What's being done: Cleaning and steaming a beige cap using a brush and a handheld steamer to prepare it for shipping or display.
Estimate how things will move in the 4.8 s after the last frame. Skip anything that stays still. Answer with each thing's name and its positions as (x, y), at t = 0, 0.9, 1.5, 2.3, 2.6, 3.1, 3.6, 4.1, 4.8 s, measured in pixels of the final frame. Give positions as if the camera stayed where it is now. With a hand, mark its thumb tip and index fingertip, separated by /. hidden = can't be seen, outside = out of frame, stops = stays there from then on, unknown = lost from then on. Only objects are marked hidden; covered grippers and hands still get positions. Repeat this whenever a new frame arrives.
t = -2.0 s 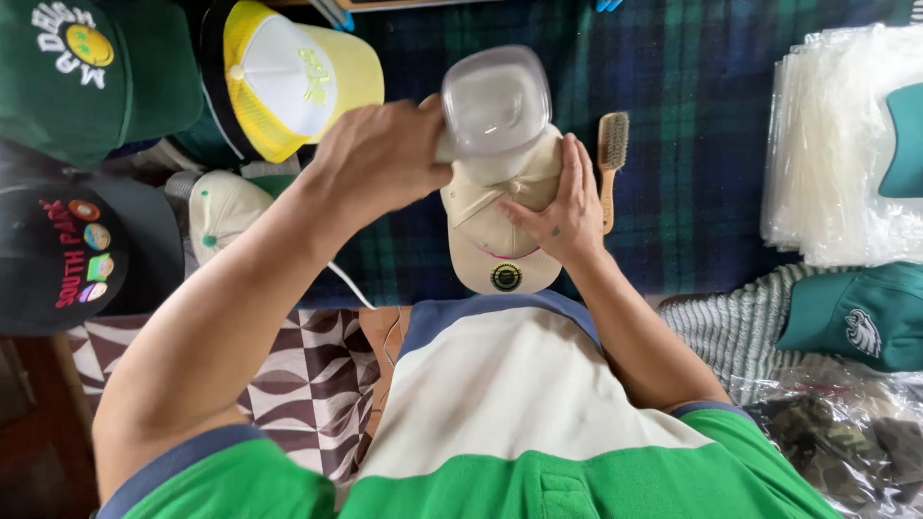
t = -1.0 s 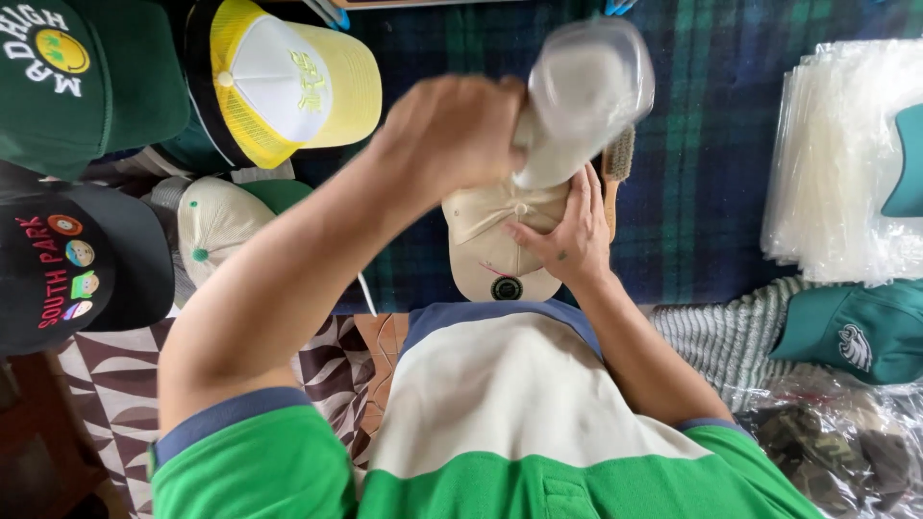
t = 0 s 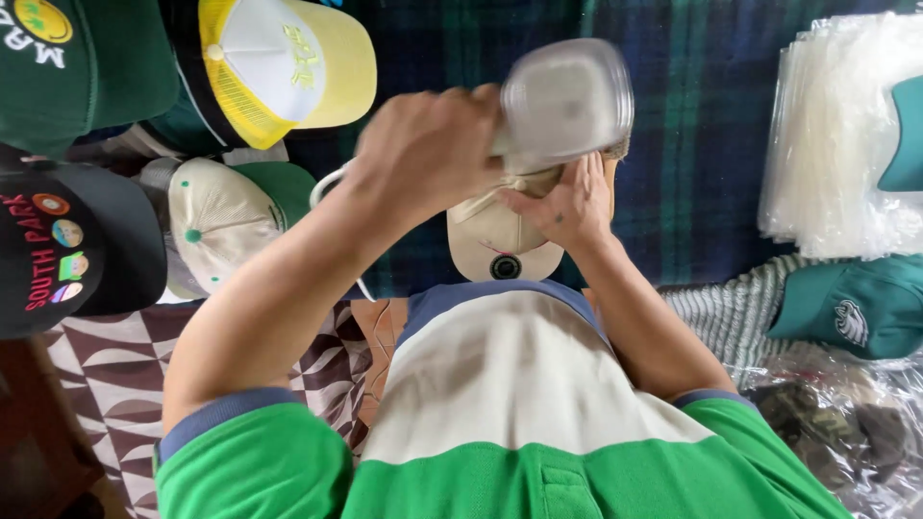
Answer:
white handheld steamer: (560, 110) (533, 52) (380, 115) (406, 89) (506, 106) (433, 159) (380, 177) (382, 194) (383, 133)
left hand: (499, 158)/(476, 119) (485, 100)/(468, 77) (383, 150)/(377, 156) (403, 144)/(371, 116) (471, 166)/(440, 143) (432, 217)/(391, 188) (393, 211)/(387, 220) (393, 218)/(391, 226) (390, 170)/(386, 173)
right hand: (502, 201)/(573, 129) (505, 193)/(572, 117) (501, 196)/(570, 110) (504, 195)/(575, 110) (504, 199)/(573, 131) (505, 196)/(575, 123) (539, 137)/(548, 96) stops

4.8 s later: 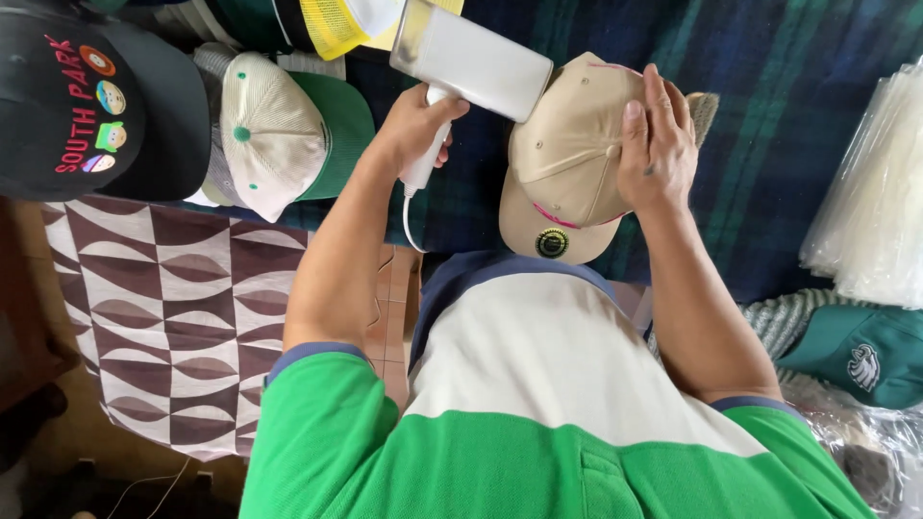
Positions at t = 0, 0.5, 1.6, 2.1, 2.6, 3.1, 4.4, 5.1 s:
white handheld steamer: (464, 69) (508, 101) (464, 139) (448, 113) outside (568, 79) (495, 254) (574, 206)
left hand: (463, 111)/(455, 115) (497, 162)/(460, 151) (452, 173)/(441, 153) (447, 147)/(435, 150) (499, 39)/(466, 35) (524, 138)/(494, 115) (518, 268)/(497, 236) (531, 248)/(518, 227)
right hand: (636, 110)/(652, 70) (643, 111)/(652, 71) (651, 112)/(659, 73) (646, 114)/(658, 72) (648, 110)/(654, 71) (658, 98)/(646, 70) (624, 100)/(620, 65) (620, 98)/(619, 64)

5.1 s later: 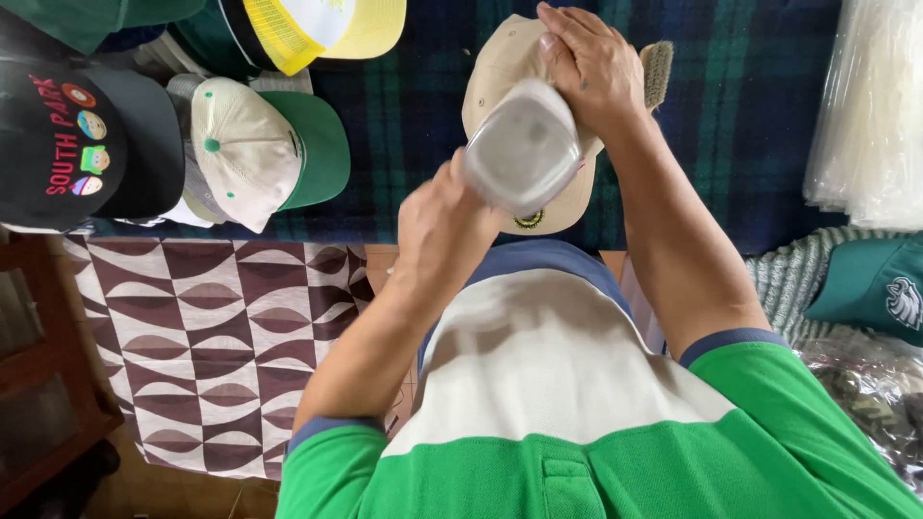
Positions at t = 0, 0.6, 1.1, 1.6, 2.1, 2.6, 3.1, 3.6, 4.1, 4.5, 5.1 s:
white handheld steamer: (521, 148) (459, 216) (495, 177) (452, 210) (457, 57) (399, 98) (391, 45) (719, 66) (658, 26) (640, 14) (600, 27)
left hand: (487, 200)/(470, 181) (457, 232)/(438, 210) (477, 222)/(461, 191) (467, 218)/(432, 183) (462, 121)/(425, 107) (412, 133)/(403, 146) (416, 89)/(410, 115) (570, 122)/(560, 75) (521, 12)/(536, 21) (502, 98)/(461, 54) (525, 110)/(467, 70)
right hand: (550, 37)/(545, 6) (553, 38)/(546, 6) (551, 36)/(545, 2) (550, 31)/outside (554, 31)/(541, 2) (556, 29)/(544, 0) (570, 52)/(568, 27) (676, 149)/(691, 134) (676, 91)/(692, 77) (663, 78)/(685, 41) (634, 78)/(659, 32)

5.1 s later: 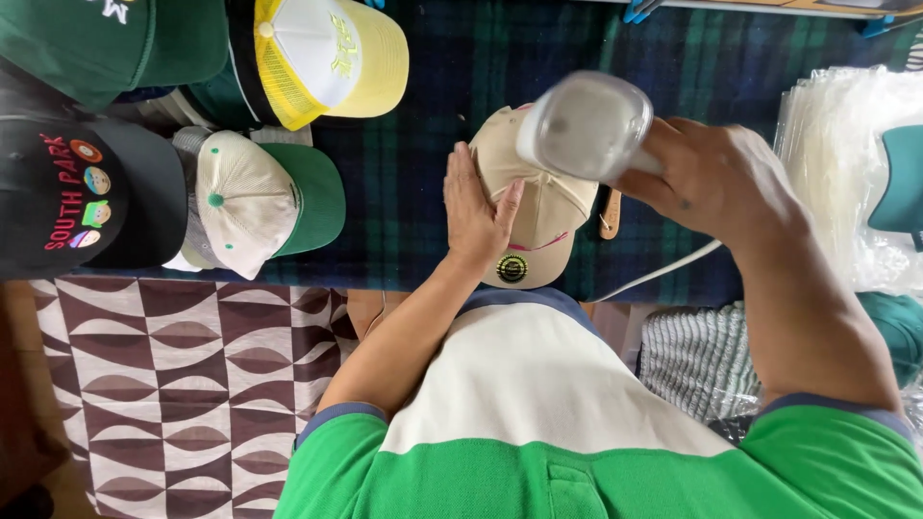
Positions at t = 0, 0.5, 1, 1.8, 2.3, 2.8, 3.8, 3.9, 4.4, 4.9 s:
white handheld steamer: (586, 130) (620, 54) (601, 117) (667, 176) (645, 152) (622, 126) (655, 141) (647, 157) (646, 170) (617, 78)
left hand: (517, 187)/(464, 146) (543, 193)/(508, 146) (548, 187)/(505, 135) (554, 173)/(525, 113) (516, 172)/(504, 112) (513, 167)/(506, 112) (526, 156)/(524, 112) (526, 155)/(523, 111) (525, 156)/(523, 110) (524, 156)/(508, 109)
right hand: (614, 175)/(634, 137) (650, 58)/(650, 86) (625, 169)/(634, 141) (682, 201)/(660, 200) (635, 205)/(660, 188) (613, 183)/(646, 157) (672, 157)/(652, 171) (667, 174)/(645, 190) (664, 183)/(634, 211) (641, 121)/(649, 126)

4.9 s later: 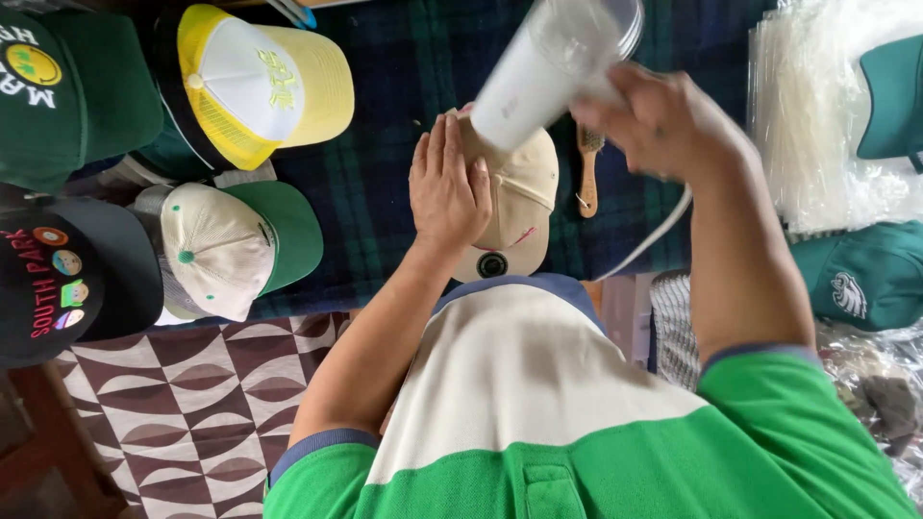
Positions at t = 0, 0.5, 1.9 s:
white handheld steamer: (555, 69) (622, 137) (649, 253)
left hand: (481, 161)/(455, 117) (503, 111)/(510, 114) (395, 169)/(391, 154)
right hand: (585, 111)/(599, 110) (640, 150)/(619, 172) (642, 290)/(632, 304)

